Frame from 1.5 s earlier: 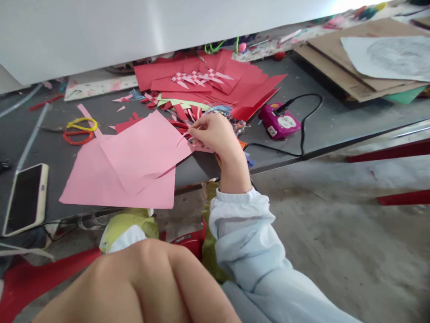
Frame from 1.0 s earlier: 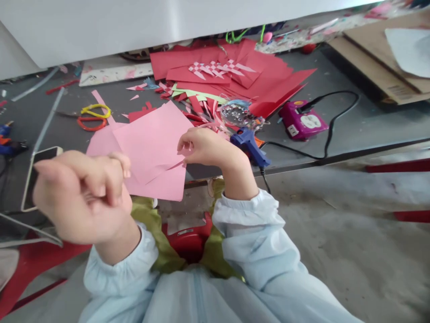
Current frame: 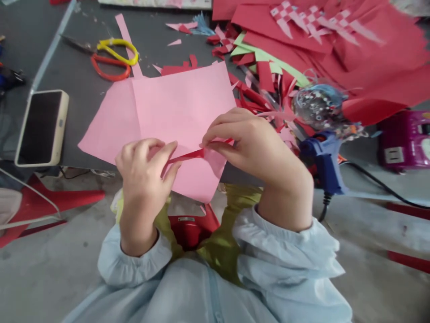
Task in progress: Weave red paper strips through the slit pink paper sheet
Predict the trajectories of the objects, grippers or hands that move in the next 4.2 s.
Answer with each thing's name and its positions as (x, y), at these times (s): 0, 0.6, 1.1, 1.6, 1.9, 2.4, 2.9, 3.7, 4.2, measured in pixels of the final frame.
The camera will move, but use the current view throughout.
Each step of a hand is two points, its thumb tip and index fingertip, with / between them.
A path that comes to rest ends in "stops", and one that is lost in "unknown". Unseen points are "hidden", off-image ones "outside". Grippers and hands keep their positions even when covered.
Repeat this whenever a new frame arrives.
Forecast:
small rectangular pink paper sheet: (185, 112) (182, 116) (182, 120) (176, 116) stops
left hand: (176, 159)/(175, 146) (181, 166)/(185, 159) (172, 173)/(174, 170) (169, 171)/(171, 168) (162, 170)/(157, 174) (163, 167)/(148, 167) (161, 172)/(149, 169) (160, 173)/(149, 171) (159, 176)/(148, 172)
right hand: (210, 142)/(203, 151) (193, 155)/(192, 162) (187, 159)/(191, 163) (175, 163)/(178, 166) (175, 161)/(180, 165) (171, 163)/(184, 165) (173, 161)/(185, 164) (173, 165)/(186, 163) (173, 161)/(185, 163)

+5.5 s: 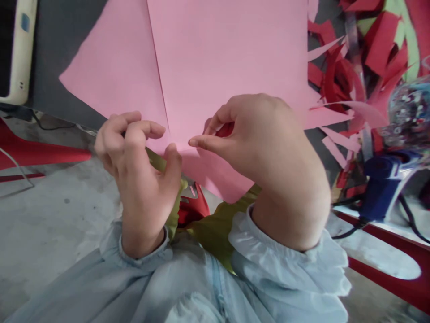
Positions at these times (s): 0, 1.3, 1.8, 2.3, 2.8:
small rectangular pink paper sheet: (230, 58) (225, 65) (229, 63) (228, 72) (220, 68)
left hand: (173, 152)/(167, 137) (176, 154)/(178, 151) (212, 177)/(199, 154) (227, 190)/(226, 163) (211, 176)/(190, 146)
right hand: (197, 135)/(210, 145) (211, 140)/(226, 150) stops

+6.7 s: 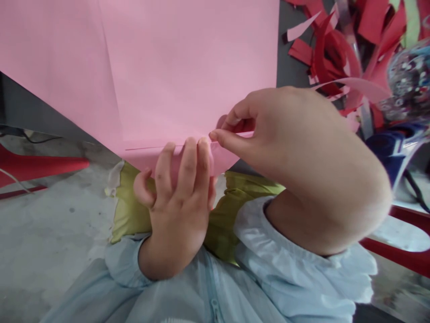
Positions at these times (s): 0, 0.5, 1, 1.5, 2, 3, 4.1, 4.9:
left hand: (213, 178)/(209, 143) (228, 180)/(212, 144) (200, 180)/(178, 141) (199, 176)/(191, 145) (228, 179)/(214, 140) (223, 174)/(206, 138) (226, 177)/(211, 139) (232, 183)/(231, 149)
right hand: (222, 123)/(219, 139) (223, 125)/(218, 138) (219, 129)/(223, 141) (219, 131)/(225, 142) (218, 129)/(223, 139) (246, 127)/(244, 134) (239, 132)/(248, 141) (241, 137)/(247, 148)

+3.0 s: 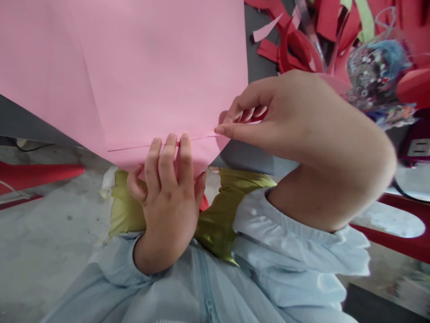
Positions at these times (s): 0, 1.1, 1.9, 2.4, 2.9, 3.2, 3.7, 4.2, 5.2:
small rectangular pink paper sheet: (167, 56) (168, 58) (171, 58) (169, 67) (162, 63) (160, 60) stops
left hand: (206, 171)/(188, 138) (210, 174)/(192, 138) (216, 180)/(213, 147) (198, 174)/(163, 148) (209, 175)/(187, 142) (207, 177)/(207, 141) (208, 175)/(205, 140) (213, 171)/(215, 139) (218, 169)/(222, 134)
right hand: (223, 125)/(223, 132) (218, 130)/(226, 138) (221, 135)/(226, 145) (216, 135)/(224, 140) (209, 132)/(219, 139) (223, 127)/(228, 136) (234, 126)/(235, 132) (235, 124)/(234, 133) (249, 123)/(247, 134)

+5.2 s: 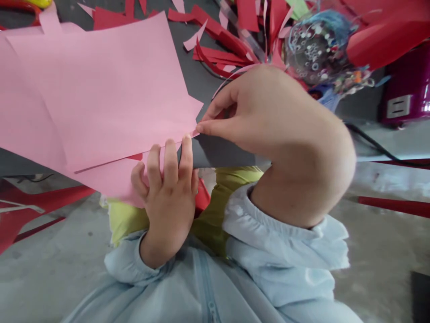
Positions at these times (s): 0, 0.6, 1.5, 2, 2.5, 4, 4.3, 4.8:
small rectangular pink paper sheet: (111, 92) (115, 88) (116, 85) (116, 85) (117, 86) (120, 88) (120, 89) (119, 93)
left hand: (195, 170)/(188, 139) (206, 170)/(179, 139) (206, 172)/(181, 142) (206, 171)/(180, 142) (201, 169)/(177, 142) (199, 165)/(202, 135) (205, 167)/(192, 139) (198, 173)/(177, 146)
right hand: (207, 125)/(208, 135) (208, 122)/(217, 137) (202, 126)/(210, 140) (200, 125)/(211, 141) (206, 126)/(216, 138) (217, 96)/(243, 110) (210, 120)/(213, 120) (207, 128)/(221, 126)

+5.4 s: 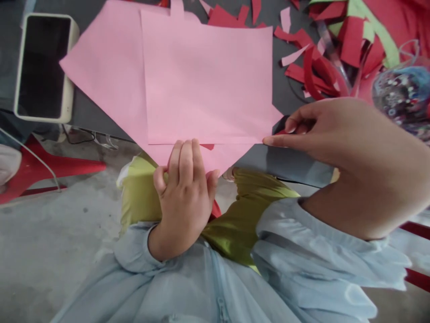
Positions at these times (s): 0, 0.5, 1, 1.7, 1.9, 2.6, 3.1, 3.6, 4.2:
left hand: (220, 172)/(200, 141) (187, 169)/(174, 141) (183, 168)/(167, 140) (246, 172)/(242, 141) (247, 169)/(246, 140) (244, 171)/(247, 142) (241, 170)/(246, 142) (239, 170)/(245, 142) (238, 168)/(243, 141)
right hand: (272, 144)/(292, 142) (273, 147)/(288, 146) (267, 143)/(286, 145) (263, 136)/(278, 140) (283, 120)/(267, 127) (274, 133)/(248, 138) (278, 132)/(252, 136) (309, 130)/(272, 132) (262, 134)/(277, 132)

